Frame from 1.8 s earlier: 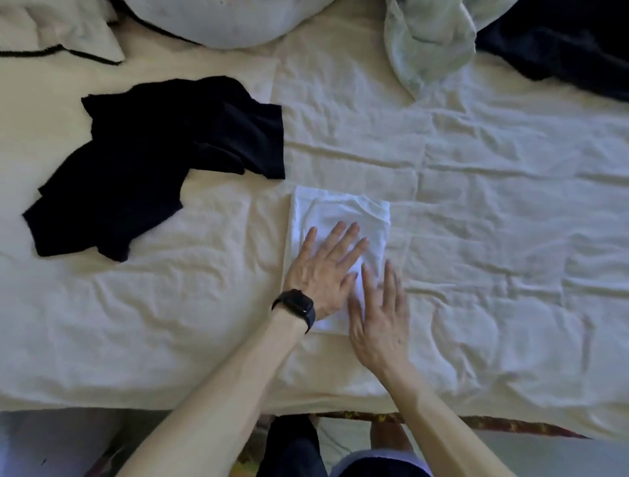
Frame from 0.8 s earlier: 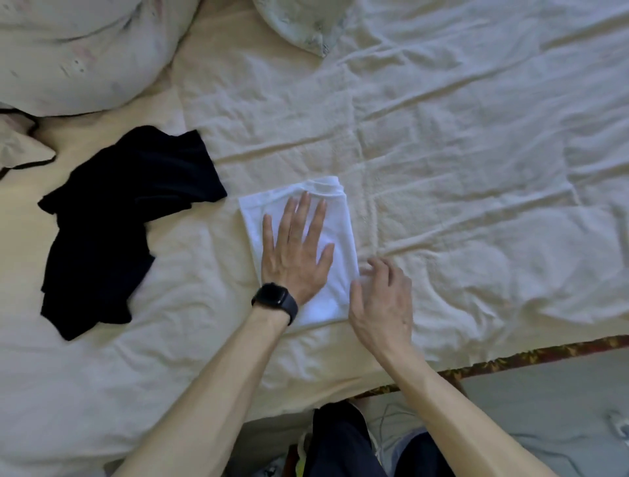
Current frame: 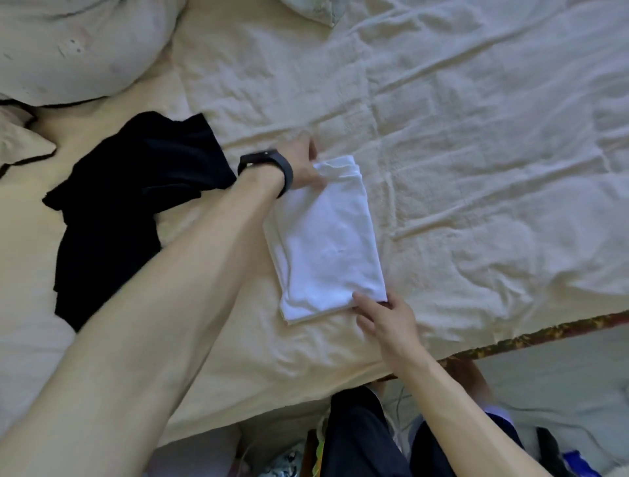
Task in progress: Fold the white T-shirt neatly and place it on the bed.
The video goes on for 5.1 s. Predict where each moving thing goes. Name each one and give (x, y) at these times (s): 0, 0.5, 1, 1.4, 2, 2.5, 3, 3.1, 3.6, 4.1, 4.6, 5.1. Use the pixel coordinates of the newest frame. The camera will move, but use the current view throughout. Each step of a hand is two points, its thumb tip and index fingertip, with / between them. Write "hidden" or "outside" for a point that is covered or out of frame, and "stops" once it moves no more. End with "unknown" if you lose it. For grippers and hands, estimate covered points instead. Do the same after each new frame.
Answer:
white T-shirt: (324, 241) (440, 240) (442, 247) (443, 244) (448, 244) (440, 247) outside hidden hidden hidden outside outside
left hand: (327, 187)/(311, 168) (380, 219)/(367, 208) (387, 235)/(378, 201) (394, 200)/(386, 170) (422, 261)/(402, 216) (391, 223)/(386, 209) outside unknown
right hand: (353, 296)/(358, 293) (519, 234)/(528, 229) (495, 262)/(514, 251) (497, 252)/(510, 237) (483, 264)/(525, 219) (504, 246)/(506, 229) outside unknown

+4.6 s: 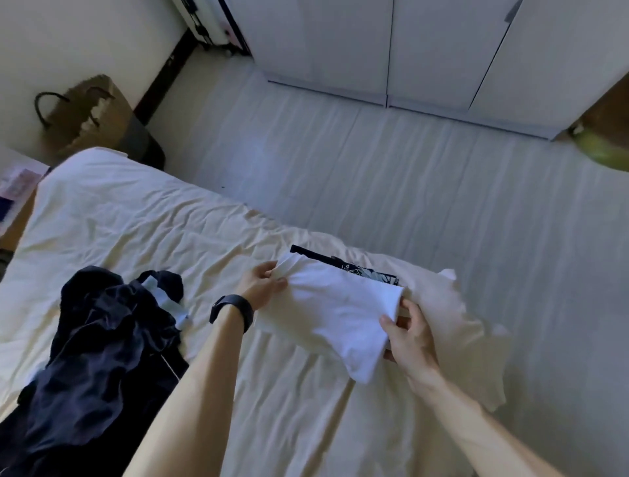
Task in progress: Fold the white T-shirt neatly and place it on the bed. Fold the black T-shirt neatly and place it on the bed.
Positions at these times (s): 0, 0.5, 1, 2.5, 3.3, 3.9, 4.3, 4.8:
white T-shirt: (329, 310) (335, 297) (338, 290) (338, 290) hidden hidden hidden hidden
left hand: (283, 286)/(284, 271) (296, 272)/(294, 258) (330, 286)/(327, 257) outside unknown
right hand: (381, 318)/(389, 302) (382, 304)/(392, 292) (337, 299)/(348, 276) unknown

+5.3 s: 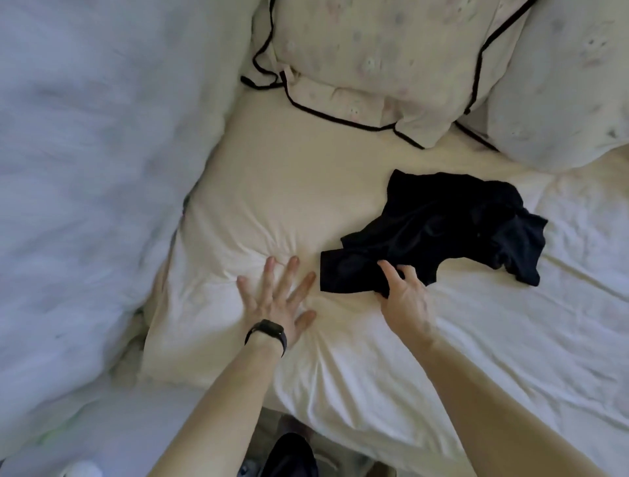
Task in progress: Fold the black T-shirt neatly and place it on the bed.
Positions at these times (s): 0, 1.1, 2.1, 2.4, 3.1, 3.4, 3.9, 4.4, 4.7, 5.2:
black printed T-shirt: (435, 226) outside hidden hidden hidden hidden hidden hidden outside outside

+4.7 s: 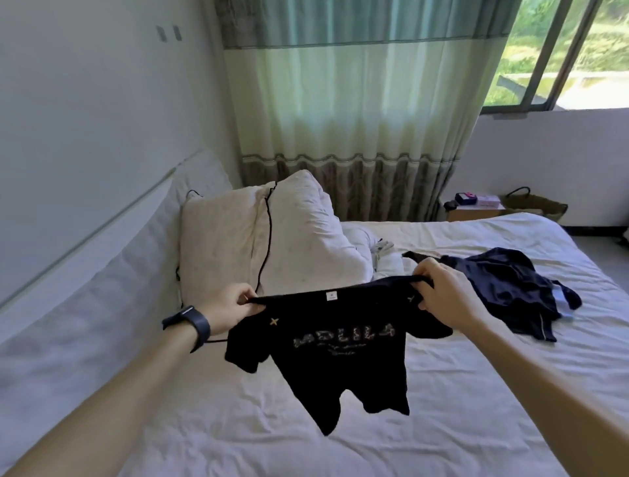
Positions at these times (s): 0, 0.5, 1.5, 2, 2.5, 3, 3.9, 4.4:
black printed T-shirt: (344, 349) (298, 454) (319, 422) (320, 432) (316, 426) (320, 436) (342, 425) (344, 424)
left hand: (264, 308)/(256, 310) (199, 431)/(197, 436) (270, 357)/(269, 363) (281, 367)/(276, 373) (263, 394)/(262, 393) (255, 410)/(242, 401) (360, 368)/(359, 364) (378, 376)/(383, 373)
right hand: (419, 280)/(416, 280) (413, 437)/(413, 444) (373, 357)/(372, 362) (359, 367)/(367, 371) (365, 388)/(366, 392) (385, 407)/(392, 415) (391, 399)/(395, 409) (391, 398)/(401, 405)

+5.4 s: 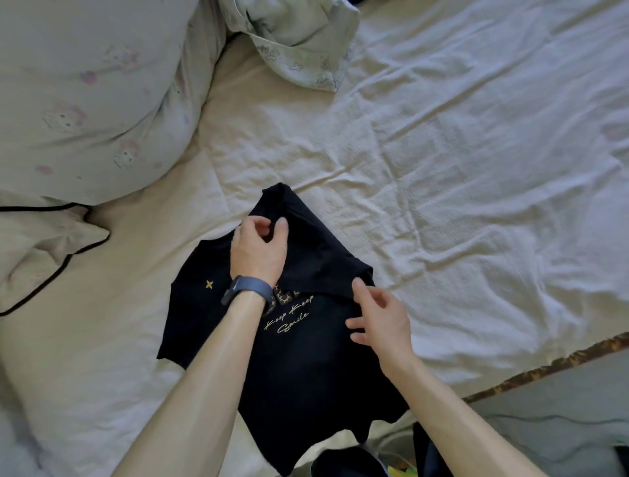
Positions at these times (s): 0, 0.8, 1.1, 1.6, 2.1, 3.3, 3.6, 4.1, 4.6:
black printed T-shirt: (300, 334) (294, 327) (294, 328) (294, 343) (297, 364) (308, 348) (312, 348) (318, 353) (321, 351)
left hand: (283, 219)/(273, 223) (282, 275)/(257, 260) (265, 421)/(238, 430) (256, 448)/(251, 453) outside (330, 306)/(326, 269) (369, 250)/(369, 215) (402, 244)/(381, 229) (413, 214)/(406, 202)
right hand: (358, 278)/(358, 288) (362, 321)/(376, 314) (389, 393)/(402, 393) (441, 412)/(441, 411) (437, 409)/(442, 417) (444, 229)/(442, 233) (396, 329)/(400, 339) (392, 369)/(391, 371) (407, 392)/(410, 395)

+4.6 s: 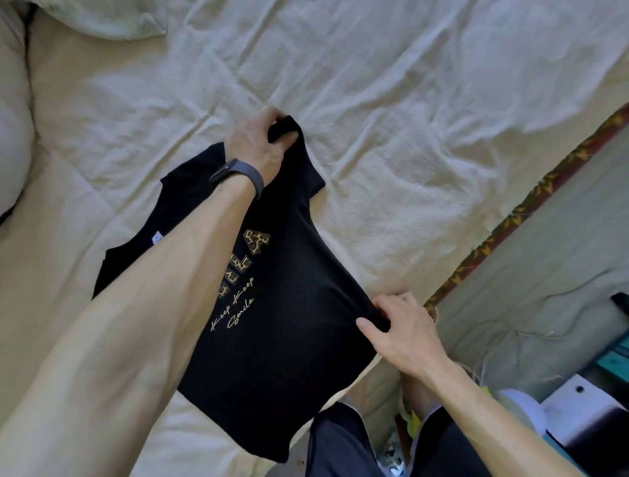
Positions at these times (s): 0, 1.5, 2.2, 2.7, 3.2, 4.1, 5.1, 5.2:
black printed T-shirt: (255, 310) (249, 315) (231, 309) (241, 312) (251, 315) (251, 309) (258, 294) (258, 294)
left hand: (294, 131)/(285, 122) (287, 279)/(278, 243) (245, 151)/(250, 152) (219, 169)/(203, 174) (204, 189)/(196, 207) (230, 192)/(201, 179) (225, 395)/(197, 391) (200, 397)/(191, 389)
right hand: (360, 316)/(367, 318) (309, 277)/(301, 238) (293, 202)/(288, 194) (296, 208)/(293, 237) (291, 240)/(292, 244) (285, 235)/(298, 240) (214, 304)/(185, 281) (195, 329)/(178, 311)

